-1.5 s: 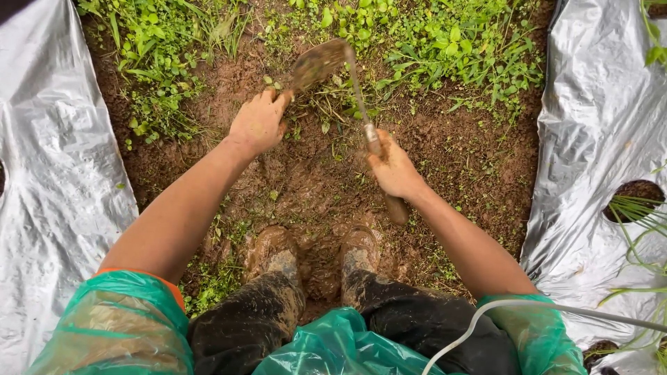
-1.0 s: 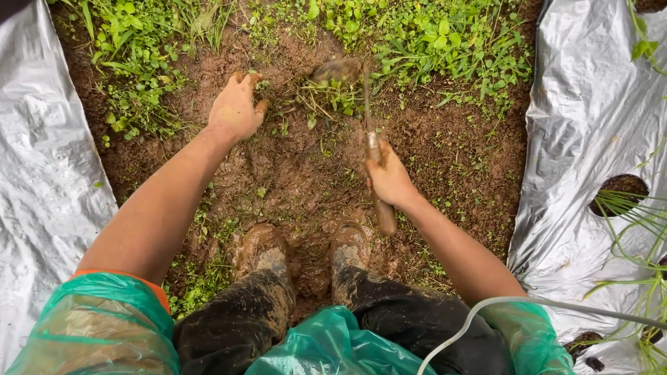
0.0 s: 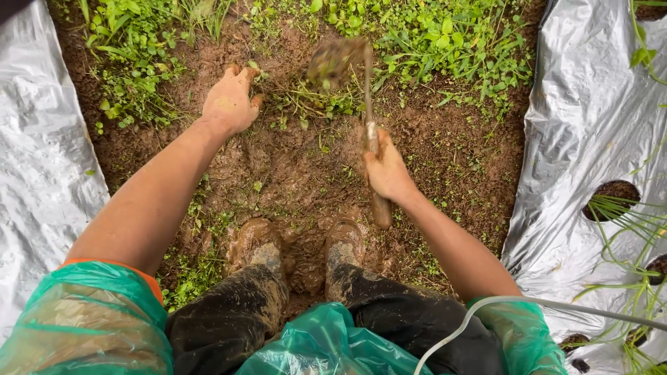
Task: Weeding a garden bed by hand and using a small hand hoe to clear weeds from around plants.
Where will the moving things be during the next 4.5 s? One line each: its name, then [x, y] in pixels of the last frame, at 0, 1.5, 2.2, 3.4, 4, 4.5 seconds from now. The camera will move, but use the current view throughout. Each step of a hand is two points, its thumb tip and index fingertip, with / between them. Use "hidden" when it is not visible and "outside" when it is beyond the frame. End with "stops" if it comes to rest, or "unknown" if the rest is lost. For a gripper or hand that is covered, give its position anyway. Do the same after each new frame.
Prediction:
small hand hoe with wooden handle: [371, 129] [333, 122] [342, 124] [361, 140] [385, 142] [398, 140]
left hand: [263, 100]/[253, 67] [223, 111]/[212, 107] [266, 121]/[283, 106] [257, 86]/[259, 74] [255, 90]/[260, 73] [270, 100]/[274, 83]
right hand: [367, 153]/[362, 139] [346, 153]/[336, 135] [353, 156]/[345, 138] [367, 167]/[358, 161] [380, 163]/[376, 154] [391, 163]/[390, 149]

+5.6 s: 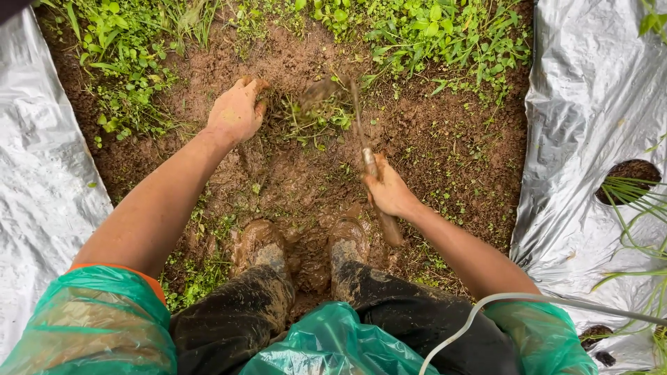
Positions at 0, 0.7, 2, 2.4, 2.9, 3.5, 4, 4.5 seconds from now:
small hand hoe with wooden handle: [368, 155] [339, 147] [354, 146] [352, 133] [372, 110] [388, 103] stops
left hand: [262, 103]/[266, 87] [216, 110]/[209, 110] [208, 112]/[218, 114] [222, 111]/[231, 113] [228, 109]/[238, 111] [233, 109]/[243, 108] [236, 114]/[248, 111] [236, 126]/[242, 124]
right hand: [368, 183]/[365, 170] [356, 175]/[348, 159] [373, 174]/[361, 158] [362, 161]/[352, 142] [380, 139]/[371, 122] [392, 130]/[386, 114] [380, 118]/[390, 98] [295, 114]/[312, 99]

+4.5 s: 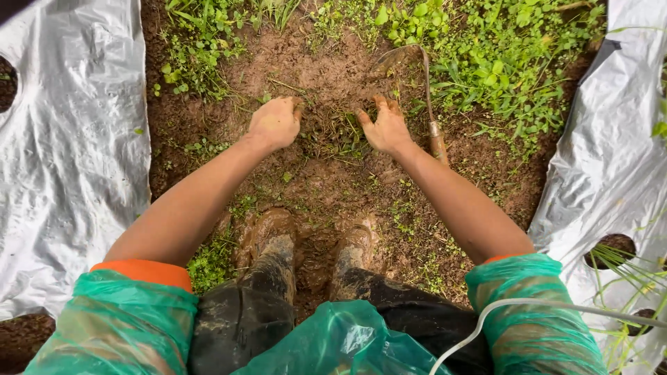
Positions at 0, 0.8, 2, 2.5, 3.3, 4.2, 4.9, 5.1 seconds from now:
clump of muddy weeds: [336, 131] [318, 134] [312, 135] [315, 140] [235, 143] hidden hidden hidden
left hand: [301, 112]/[301, 111] [298, 121]/[306, 115] [299, 136]/[304, 129] [299, 138]/[304, 128] [218, 98]/[221, 122] [268, 105]/[272, 83] [299, 126]/[294, 120] [316, 128]/[321, 122]
right hand: [355, 117]/[370, 106] [326, 141]/[349, 115] [327, 148]/[323, 144] [364, 149]/[337, 136] [238, 172]/[229, 139] [357, 137]/[354, 134] [401, 171]/[393, 156] [396, 158]/[396, 144]

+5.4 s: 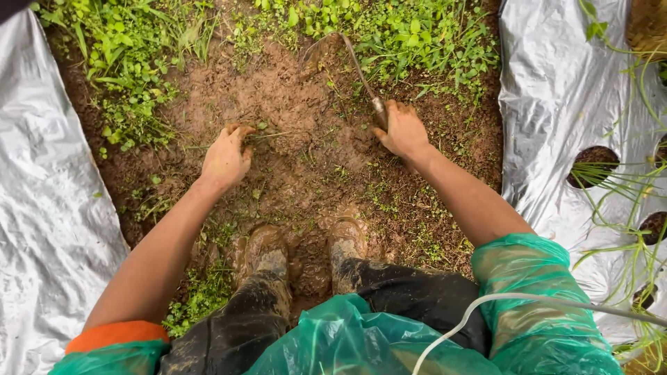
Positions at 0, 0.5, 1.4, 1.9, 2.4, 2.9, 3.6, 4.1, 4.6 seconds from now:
small hand hoe with wooden handle: [377, 104] [344, 127] stops
bunch of long-leaved green weeds: [427, 54] [427, 54] [407, 46] [410, 48] [455, 32] [442, 39] [444, 45] [415, 37] [456, 31]
left hand: [250, 152]/[253, 133] [267, 149]/[271, 138] [267, 125]/[273, 111] [287, 127]/[291, 114] [292, 129]/[283, 110] [285, 129]/[278, 109] [275, 134]/[273, 127] [257, 84]/[264, 80] [228, 54]/[225, 46]
right hand: [376, 129]/[389, 109] [352, 138]/[360, 127] [427, 70]/[414, 39] [429, 63]/[419, 48] [463, 23]/[484, 10] [465, 41]/[467, 37] [452, 64]/[462, 72] [444, 35]/[453, 40] [465, 42]/[469, 50]

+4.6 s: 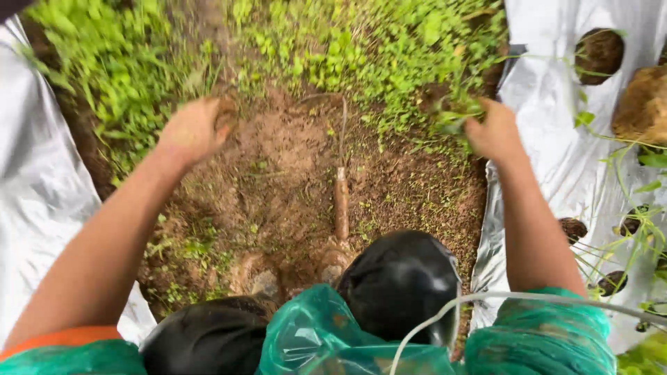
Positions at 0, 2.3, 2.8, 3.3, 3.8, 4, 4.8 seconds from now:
small hand hoe with wooden handle: [341, 174] [341, 174] [341, 174] [341, 174] [343, 179] [352, 137] [315, 38]
bunch of long-leaved green weeds: [450, 112] [417, 71] [420, 71] [429, 71] [452, 43] [486, 88] [414, 124]
right hand: [457, 126]/[460, 132] [435, 80]/[434, 51] [443, 77]/[441, 50] [458, 76]/[450, 56] [479, 44]/[478, 38] [500, 92]/[501, 84] [427, 125]/[411, 105]

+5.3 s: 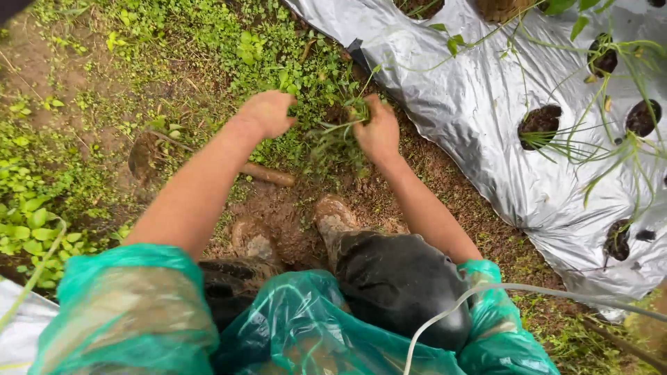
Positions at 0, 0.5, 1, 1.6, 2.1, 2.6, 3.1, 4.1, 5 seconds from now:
bunch of long-leaved green weeds: [340, 130] [356, 123] [383, 129] [398, 137] [339, 150] [377, 120] [376, 135] [333, 149] [350, 129]
left hand: [293, 121]/[295, 108] [341, 140]/[338, 133] [356, 138]/[359, 134] [345, 147]/[342, 142] [332, 147]/[332, 146] [327, 138]/[327, 135] [326, 141]/[327, 139] [305, 143]/[310, 137] [305, 136]/[315, 141]
right hand: [347, 119]/[354, 110] [375, 127]/[368, 110] [383, 134]/[386, 114] [406, 149]/[414, 122] [359, 164]/[342, 132] [387, 144]/[384, 115] [388, 154]/[390, 128] [360, 140]/[344, 133] [363, 152]/[363, 120]

